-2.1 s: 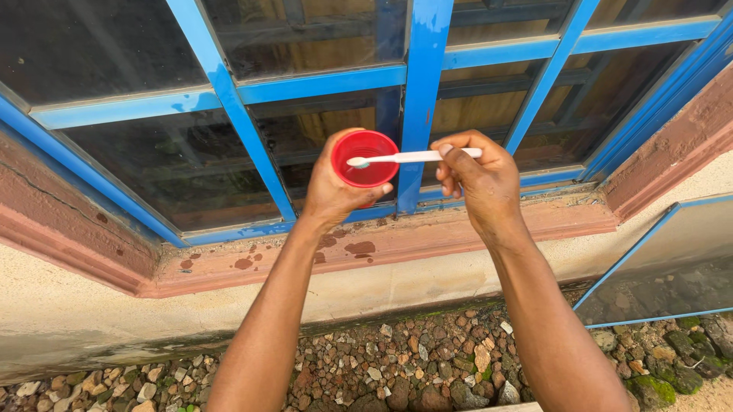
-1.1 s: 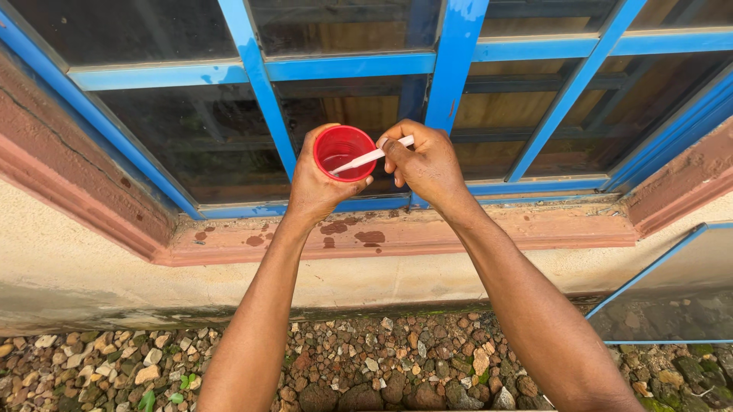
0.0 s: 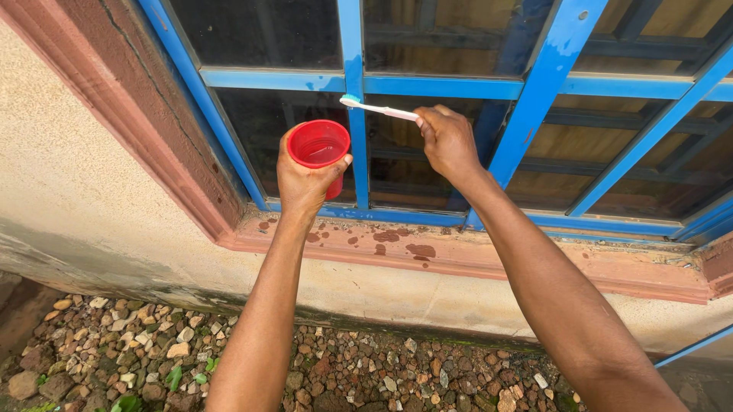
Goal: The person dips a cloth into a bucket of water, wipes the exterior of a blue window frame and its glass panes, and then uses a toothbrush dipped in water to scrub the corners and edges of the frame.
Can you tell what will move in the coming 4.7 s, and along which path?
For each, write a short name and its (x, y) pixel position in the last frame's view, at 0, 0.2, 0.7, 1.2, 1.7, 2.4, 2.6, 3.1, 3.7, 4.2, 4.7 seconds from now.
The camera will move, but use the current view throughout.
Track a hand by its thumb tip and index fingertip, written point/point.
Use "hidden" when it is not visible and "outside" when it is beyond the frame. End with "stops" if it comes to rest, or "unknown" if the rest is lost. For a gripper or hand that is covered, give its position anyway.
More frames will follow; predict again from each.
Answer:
red plastic cup: (320, 150) (316, 154) (318, 163) (317, 169) (317, 173) (308, 213) (313, 210) (321, 210) (324, 210) (357, 217) (446, 234)
white and pink toothbrush: (396, 113) (390, 120) (394, 124) (395, 82) (386, 131) (392, 151) (394, 190) (387, 196) (383, 210) (412, 193) (452, 230)
left hand: (353, 161)/(312, 127) (349, 166)/(310, 132) (352, 175)/(311, 140) (350, 182)/(308, 147) (351, 184)/(310, 151) (338, 222)/(298, 196) (341, 223)/(303, 196) (349, 220)/(313, 192) (353, 221)/(316, 193) (381, 238)/(353, 198) (465, 264)/(449, 212)
right hand: (417, 119)/(413, 111) (415, 128)/(414, 127) (409, 129)/(420, 134) (413, 97)/(421, 104) (406, 139)/(412, 142) (406, 159)/(414, 164) (404, 187)/(411, 191) (399, 197)/(405, 200) (392, 214)/(397, 211) (414, 199)/(416, 198) (457, 238)/(451, 225)

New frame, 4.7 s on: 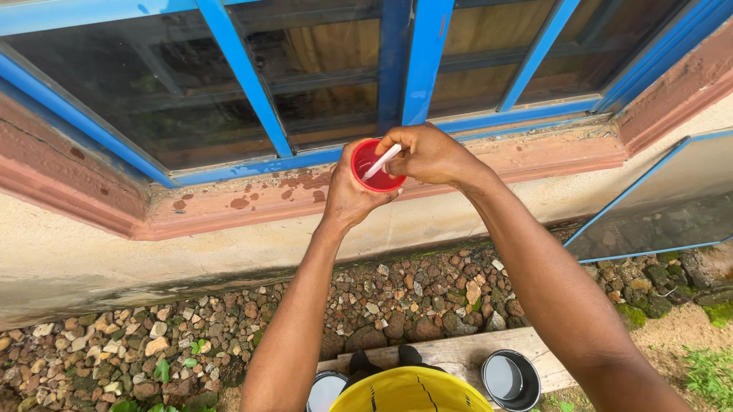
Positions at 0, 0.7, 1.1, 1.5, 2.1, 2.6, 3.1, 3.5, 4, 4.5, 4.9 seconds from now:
red plastic cup: (377, 167) (423, 168) (448, 171) (443, 164) (437, 168) (481, 141) (503, 129) (506, 126) (525, 122) (544, 119) (533, 121)
white and pink toothbrush: (381, 161) (442, 166) (440, 182) (422, 171) (404, 174) (408, 97) (393, 71) (392, 45) (410, 66) (400, 113) (408, 111)
left hand: (403, 193)/(374, 142) (443, 166)/(418, 110) (438, 175)/(448, 165) (403, 175)/(398, 170) (379, 187)/(389, 171) (388, 101)/(385, 107) (380, 71)/(367, 75) (383, 61)/(368, 72) (397, 76)/(384, 83) (384, 124)/(379, 125) (391, 124)/(389, 123)
right hand: (388, 169)/(379, 157) (403, 200)/(429, 146) (417, 197)/(451, 142) (424, 187)/(460, 135) (417, 193)/(454, 140) (453, 166)/(494, 114) (474, 151)/(514, 101) (477, 147)/(520, 100) (495, 143)/(538, 94) (513, 142)/(557, 91) (503, 144)/(546, 93)

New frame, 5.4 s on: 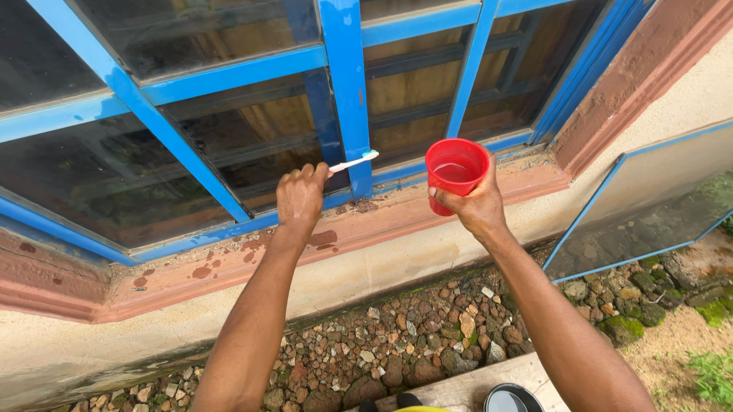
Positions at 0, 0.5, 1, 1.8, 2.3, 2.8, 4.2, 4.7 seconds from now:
red plastic cup: (456, 171) (488, 179) (461, 178) (462, 169) (467, 163) (468, 160) (450, 108) (473, 98)
white and pink toothbrush: (338, 167) (337, 154) (329, 187) (321, 178) (344, 190) (340, 187) (275, 83) (255, 57)
left hand: (322, 176)/(319, 177) (323, 166)/(318, 167) (316, 186)/(310, 187) (305, 185)/(302, 187) (326, 203)/(330, 190) (323, 210)/(327, 193) (262, 93)/(251, 101) (242, 71)/(228, 84)
right hand: (428, 191)/(467, 146) (455, 195)/(500, 156) (429, 195)/(474, 155) (432, 190)/(474, 145) (438, 184)/(476, 138) (439, 181)/(478, 135) (417, 133)/(461, 69) (432, 127)/(485, 56)

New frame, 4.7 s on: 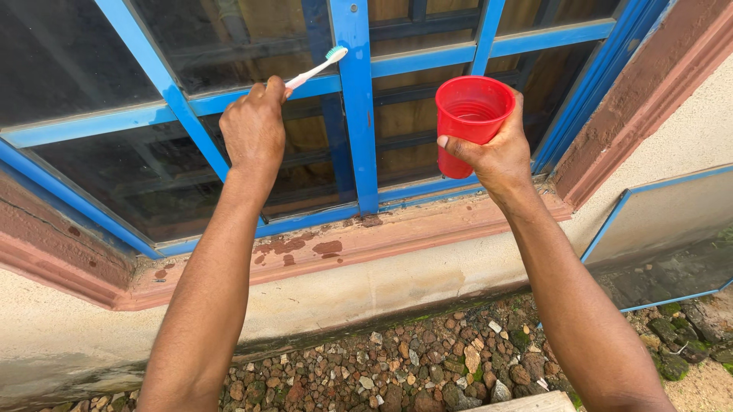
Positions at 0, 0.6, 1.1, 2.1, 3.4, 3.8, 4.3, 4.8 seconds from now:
red plastic cup: (472, 120) (453, 128) (449, 126) (455, 123) (416, 158) (433, 147) (447, 147) (447, 148)
white and pink toothbrush: (297, 81) (320, 137) (331, 95) (330, 109) (325, 125) (329, 125) (339, 125) (335, 163)
left hand: (285, 92)/(272, 101) (304, 143)/(297, 145) (317, 103)/(305, 109) (320, 116)/(309, 128) (315, 126)/(302, 143) (311, 131)/(311, 133) (319, 130)/(317, 132) (314, 168)/(318, 168)
right hand: (437, 142)/(484, 87) (422, 150)/(463, 97) (419, 148)/(460, 94) (426, 151)/(467, 89) (394, 182)/(423, 128) (409, 173)/(443, 116) (421, 172)/(458, 117) (422, 173)/(457, 119)

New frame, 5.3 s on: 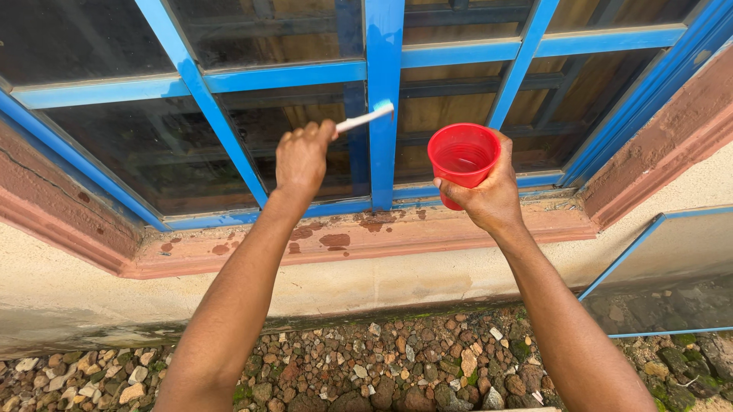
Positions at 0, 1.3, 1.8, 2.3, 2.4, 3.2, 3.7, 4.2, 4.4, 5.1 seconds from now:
red plastic cup: (463, 160) (458, 155) (463, 150) (456, 150) (454, 150) (453, 150) (445, 151) (446, 149) (444, 148) (452, 147)
white and pink toothbrush: (346, 125) (345, 85) (330, 78) (322, 63) (331, 82) (341, 179) (337, 186) (336, 179) (328, 103) (344, 101)
left hand: (323, 135)/(326, 137) (328, 103)/(323, 108) (312, 91)/(305, 98) (305, 82)/(298, 88) (310, 95)/(308, 98) (311, 185)/(323, 180) (316, 187)/(323, 185) (310, 184)/(318, 181) (306, 113)/(304, 116) (323, 112)/(320, 116)
right hand: (433, 183)/(478, 130) (427, 180)/(472, 125) (432, 176)/(479, 119) (426, 174)/(470, 121) (422, 175)/(466, 121) (422, 173)/(470, 120) (414, 175)/(460, 121) (415, 173)/(462, 118) (413, 172)/(459, 118) (421, 171)/(468, 117)

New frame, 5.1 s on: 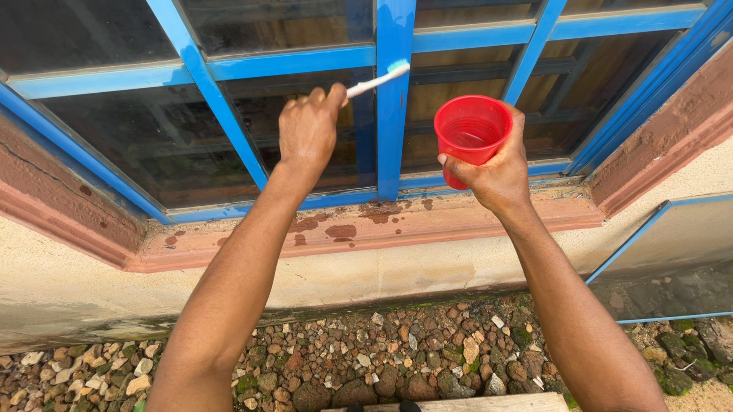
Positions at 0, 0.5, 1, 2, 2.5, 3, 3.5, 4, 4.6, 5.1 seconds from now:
red plastic cup: (471, 135) (483, 139) (476, 139) (406, 192) (389, 193) (366, 178) (347, 166) (348, 147) (369, 120) (360, 128)
white and pink toothbrush: (356, 89) (357, 100) (360, 104) (394, 200) (336, 205) (306, 142) (201, 129) (213, 113) (209, 119) (218, 99)
left hand: (335, 101)/(331, 105) (335, 111)/(331, 113) (338, 114)/(336, 117) (384, 200)/(372, 196) (327, 210)/(315, 221) (304, 153)/(299, 159) (206, 139)/(216, 145) (216, 123)/(225, 131) (212, 129)/(213, 137) (218, 113)/(222, 120)
right hand: (439, 161)/(488, 103) (449, 164)/(500, 107) (444, 163)/(493, 108) (397, 217)/(411, 165) (369, 214)/(400, 169) (340, 192)/(378, 153) (320, 178)/(360, 141) (320, 163)/(364, 122) (338, 135)/(384, 91) (331, 144)/(374, 98)

